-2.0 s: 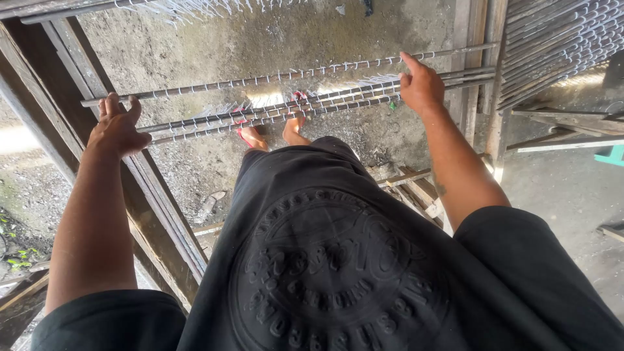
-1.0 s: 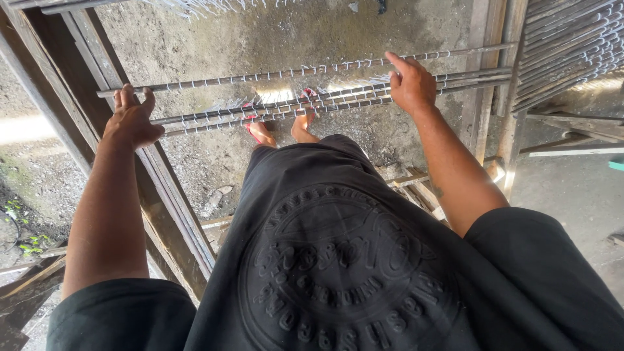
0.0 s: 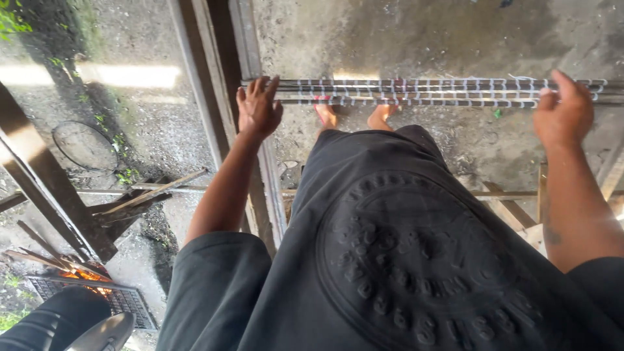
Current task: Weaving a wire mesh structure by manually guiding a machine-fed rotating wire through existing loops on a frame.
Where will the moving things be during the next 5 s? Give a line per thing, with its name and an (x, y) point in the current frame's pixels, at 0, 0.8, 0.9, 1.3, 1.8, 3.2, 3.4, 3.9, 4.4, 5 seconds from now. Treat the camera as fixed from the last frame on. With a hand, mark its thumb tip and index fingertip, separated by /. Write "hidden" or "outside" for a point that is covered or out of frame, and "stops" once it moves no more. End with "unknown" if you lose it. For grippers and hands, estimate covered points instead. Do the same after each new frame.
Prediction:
thin rod with white string loops: hidden outside outside (439, 22) (438, 56) (393, 58) (395, 59) (399, 64) stops
left hand: (278, 103)/(279, 75) outside outside (267, 40)/(266, 37) (273, 60)/(274, 55) (277, 76)/(295, 53) (275, 78)/(293, 54) (273, 80)/(297, 55) (273, 83)/(296, 57) (277, 80)/(284, 60)
right hand: (550, 90)/(555, 70) (455, 193)/(452, 184) (459, 183)/(456, 178) (448, 125)/(448, 115) (392, 101)/(389, 92) (313, 82)/(304, 51) (324, 75)/(329, 52) (327, 80)/(326, 54) (323, 81)/(315, 55) (341, 77)/(346, 51)

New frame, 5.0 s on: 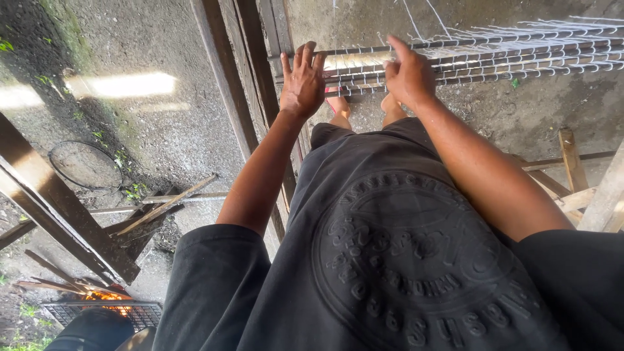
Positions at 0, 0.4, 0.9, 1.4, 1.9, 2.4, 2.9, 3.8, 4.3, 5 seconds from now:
thin rod with white string loops: (460, 42) (464, 42) (463, 40) (467, 39) (476, 38) (478, 39) (479, 40) (488, 39) (489, 38) (494, 38)
left hand: (318, 74)/(322, 52) (311, 80)/(324, 51) (308, 83)/(324, 51) (311, 85)/(325, 50) stops
right hand: (387, 63)/(391, 35) (398, 60)/(403, 35) (393, 65)/(392, 40) (412, 56)/(424, 29) (437, 56)/(443, 35) (414, 63)/(412, 38) (432, 56)/(444, 27) (448, 59)/(452, 28) (454, 56)/(459, 27) (478, 60)/(478, 32)

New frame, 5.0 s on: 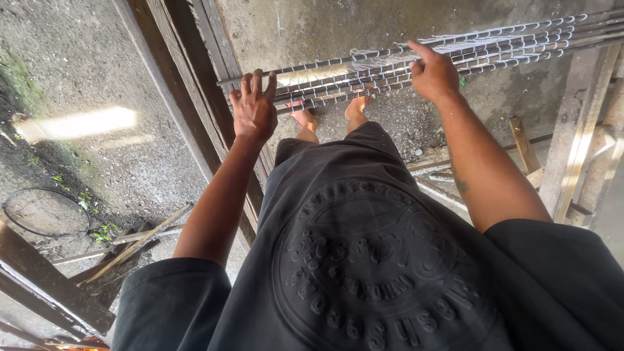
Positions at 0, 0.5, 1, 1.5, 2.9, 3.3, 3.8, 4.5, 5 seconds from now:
thin rod with white string loops: (424, 46) (429, 43) (433, 44) (433, 45) (440, 45) (439, 45) (438, 47) stops
left hand: (264, 109)/(272, 72) (267, 109)/(273, 71) (275, 115)/(277, 72) (274, 118)/(277, 73) (276, 120)/(281, 72) stops
right hand: (416, 66)/(412, 42) (435, 57)/(433, 32) (432, 57)/(426, 37) (433, 51)/(432, 30) (443, 57)/(436, 36) (455, 54)/(449, 34) (482, 46)/(485, 26) (491, 47)/(490, 23) (517, 39)/(523, 17)

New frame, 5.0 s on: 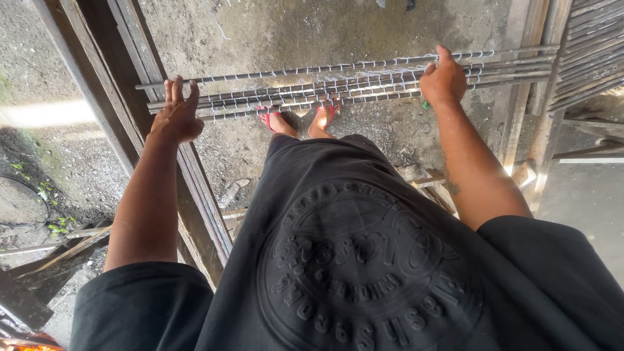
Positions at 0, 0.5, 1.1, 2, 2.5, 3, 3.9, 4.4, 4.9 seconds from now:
thin rod with white string loops: (346, 66) (345, 67) (343, 67) (343, 67) (343, 66) (342, 68) (342, 69) (358, 78) hidden
left hand: (187, 124)/(195, 79) (186, 124)/(195, 78) (185, 125)/(195, 79) (190, 124)/(194, 78) (192, 124)/(194, 78) (192, 123)/(193, 78) (192, 120)/(192, 88) (165, 75)/(162, 43) (144, 17)/outside
right hand: (433, 66)/(439, 46) (432, 70)/(432, 49) (453, 71)/(456, 49) (449, 72)/(442, 53) (467, 66)/(467, 45) (492, 70)/(495, 45) (488, 71)/(479, 51) (474, 86)/(484, 69) (403, 180)/(403, 173)

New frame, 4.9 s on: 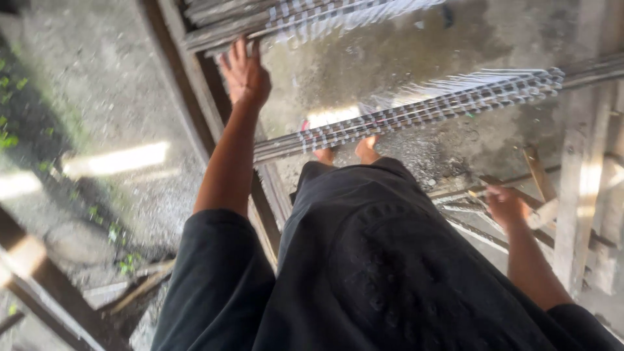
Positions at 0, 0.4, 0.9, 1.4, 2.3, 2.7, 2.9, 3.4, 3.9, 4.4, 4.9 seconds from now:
thin rod with white string loops: (341, 12) (388, 33) (402, 83) (401, 89) (380, 95) (382, 95) (383, 94) (386, 94) (392, 95) stops
left hand: (255, 74)/(257, 39) (260, 79)/(259, 75) (275, 113)/(277, 108) (287, 131)/(297, 110) (285, 134)/(298, 112) (283, 134)/(299, 111) (282, 135)/(297, 112) (280, 134)/(296, 113) (284, 136)/(287, 116) (279, 141)/(282, 120) (275, 148)/(279, 119)
right hand: (491, 192)/(487, 186) (469, 174)/(466, 167) (415, 131)/(410, 121) (334, 133)/(325, 115) (320, 127)/(310, 103) (329, 121)/(327, 101) (322, 124)/(313, 101) (332, 119)/(324, 96) (352, 112)/(358, 93) (338, 122)/(327, 100) (358, 111)/(364, 91)

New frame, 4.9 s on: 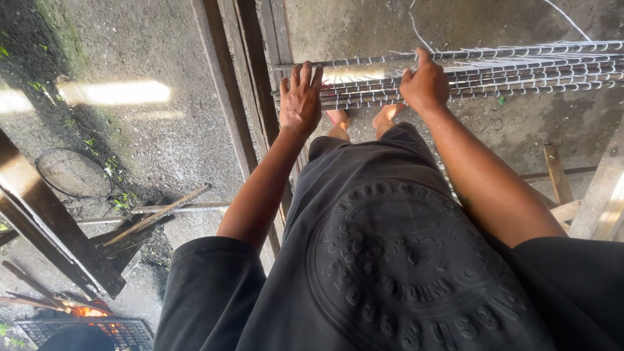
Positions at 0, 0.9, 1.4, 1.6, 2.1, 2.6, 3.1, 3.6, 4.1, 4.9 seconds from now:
thin rod with white string loops: (458, 55) (469, 55) (467, 56) (468, 55) (469, 56) (472, 55) (473, 56) (476, 55) (474, 56) (482, 56)
right hand: (408, 70)/(420, 48) (407, 75)/(407, 50) (415, 73)/(412, 44) (415, 71)/(414, 46) (424, 66)/(429, 40) (433, 68)/(438, 43) (446, 68)/(462, 47) (431, 75)/(433, 49) (424, 74)/(421, 47) (460, 74)/(465, 49)

